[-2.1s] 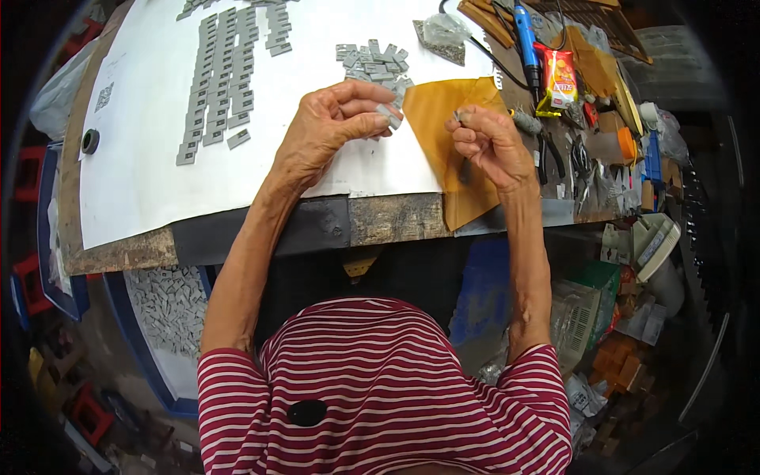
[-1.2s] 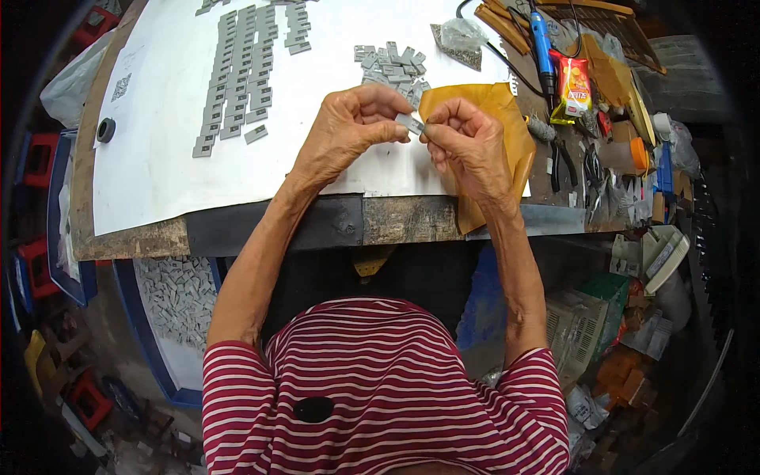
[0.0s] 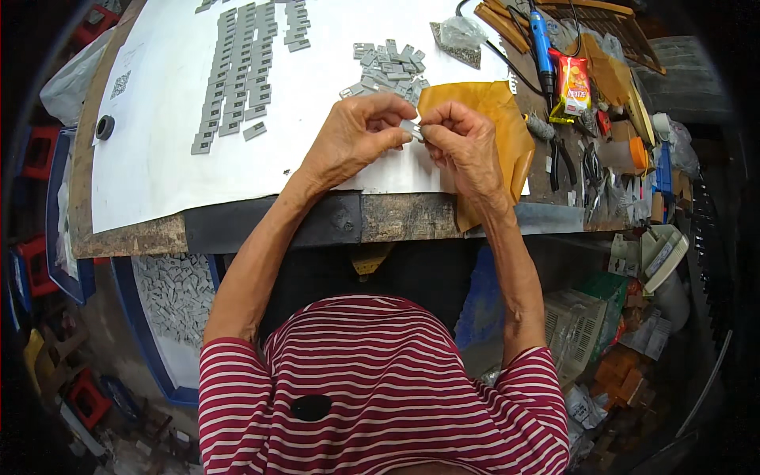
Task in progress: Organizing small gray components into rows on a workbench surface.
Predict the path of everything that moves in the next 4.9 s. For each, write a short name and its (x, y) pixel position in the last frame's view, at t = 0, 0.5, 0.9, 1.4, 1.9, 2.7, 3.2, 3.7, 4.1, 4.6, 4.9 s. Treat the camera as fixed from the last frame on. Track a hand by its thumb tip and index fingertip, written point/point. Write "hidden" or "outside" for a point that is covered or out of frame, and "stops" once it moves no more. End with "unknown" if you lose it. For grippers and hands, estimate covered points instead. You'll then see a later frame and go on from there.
small gray rectangular plastic piece: (411, 128) (406, 118) (374, 94) (316, 74) (318, 73) (303, 53) stops
small gray rectangular plastic piece: hidden hidden hidden hidden hidden hidden hidden hidden (354, 88) (364, 78) (371, 78)
left hand: (408, 136)/(411, 122) (400, 129)/(399, 112) (371, 102)/(369, 91) (312, 81)/(308, 72) (313, 78)/(305, 71) (295, 60)/(292, 56) (311, 62)/(310, 58) (345, 94)/(341, 87) (354, 90)/(347, 87) (365, 86)/(368, 70) (371, 86)/(374, 72)
right hand: (426, 127)/(423, 127) (445, 117)/(434, 115) (514, 146)/(510, 139) (540, 177)/(540, 171) (539, 177)/(539, 170) (535, 176)/(535, 171) (534, 175)/(534, 170) (534, 175)/(534, 169) (545, 173)/(547, 166) (498, 131)/(497, 125) (494, 131)/(494, 128)

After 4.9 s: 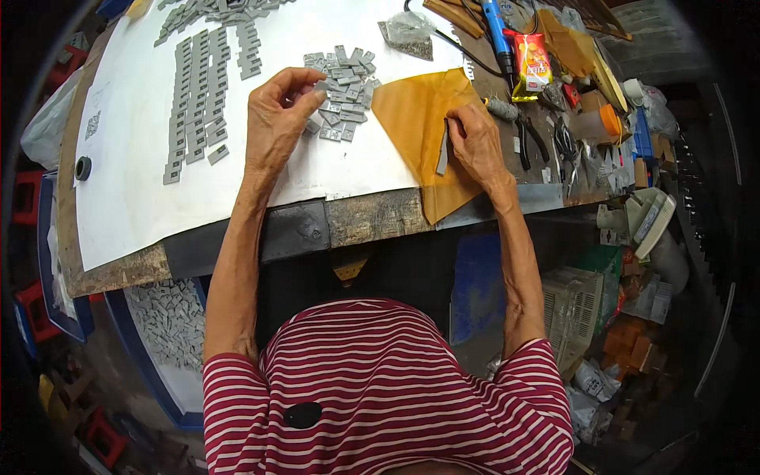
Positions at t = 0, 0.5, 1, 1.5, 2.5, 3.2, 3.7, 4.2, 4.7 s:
small gray rectangular plastic piece: (321, 87) (322, 87) (326, 89) (330, 91) (332, 90) (336, 98) (342, 104) (360, 112) (361, 114)
left hand: (320, 95)/(323, 81) (323, 96)/(326, 83) (326, 96)/(330, 83) (330, 100)/(333, 86) (332, 100)/(332, 87) (344, 105)/(342, 93) (342, 104)/(342, 101) (353, 109)/(352, 106) (353, 112)/(354, 107)
right hand: (454, 120)/(454, 117) (455, 120)/(456, 117) (455, 120)/(457, 115) (456, 121)/(457, 118) (458, 112)/(460, 117) (436, 107)/(436, 111) (402, 109)/(404, 107) (385, 111)/(385, 108) (385, 115)/(382, 109)

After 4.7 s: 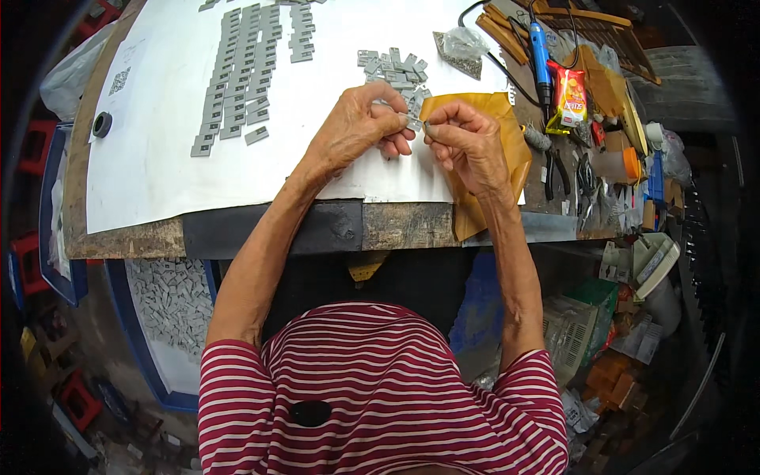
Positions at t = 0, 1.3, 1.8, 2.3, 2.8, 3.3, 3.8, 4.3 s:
small gray rectangular plastic piece: (412, 122) (416, 134) (426, 132) (419, 131) (332, 84) (306, 77) (302, 68) (305, 58)
left hand: (405, 119)/(405, 114) (413, 128)/(413, 124) (417, 138)/(420, 125) (412, 134)/(411, 125) (329, 88)/(324, 82) (301, 82)/(294, 77) (297, 74)/(294, 69) (311, 83)/(308, 76)
right hand: (435, 128)/(433, 121) (426, 132)/(423, 131) (436, 131)/(434, 129) (426, 135)/(424, 128) (450, 139)/(445, 130) (506, 189)/(502, 180) (537, 208)/(532, 200) (531, 208)/(527, 201)

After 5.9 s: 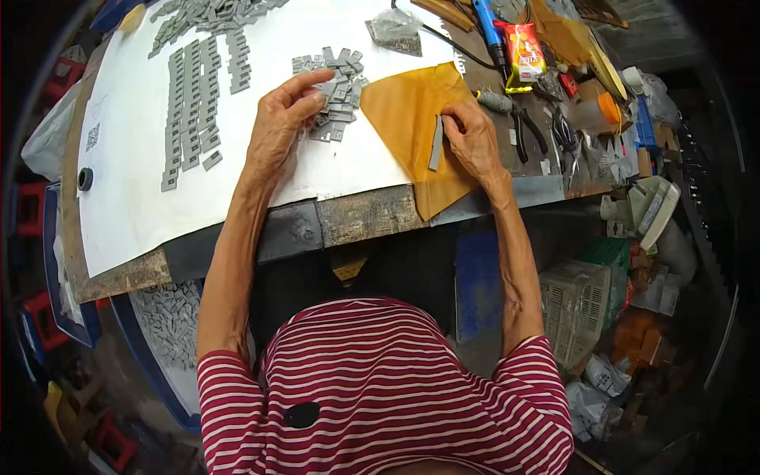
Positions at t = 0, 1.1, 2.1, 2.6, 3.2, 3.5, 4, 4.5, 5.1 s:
small gray rectangular plastic piece: (324, 90) (335, 91) (339, 96) (347, 106) (355, 113) (357, 114) (365, 115) (367, 118) (367, 122)
left hand: (323, 98)/(331, 80) (333, 100)/(338, 84) (340, 103)/(341, 90) (349, 109)/(354, 94) (352, 111)/(358, 100) (351, 110)/(360, 99) (356, 110)/(360, 100) (359, 112)/(362, 105) (361, 118)/(366, 112)
right hand: (449, 117)/(449, 115) (447, 117)/(449, 112) (450, 110)/(452, 117) (422, 110)/(423, 116) (398, 108)/(394, 110) (387, 114)/(386, 114) (378, 115)/(380, 115) stops

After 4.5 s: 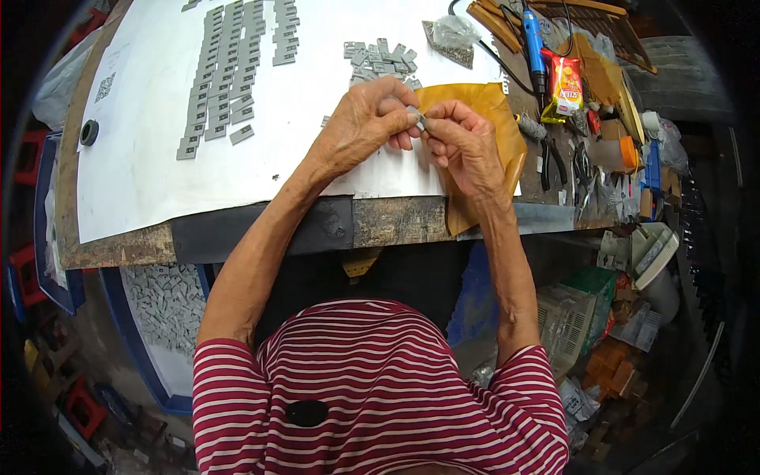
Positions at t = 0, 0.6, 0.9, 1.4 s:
left hand: (415, 116)/(416, 108) (415, 122)/(418, 116) (419, 129)/(419, 123) (413, 132)/(412, 122)

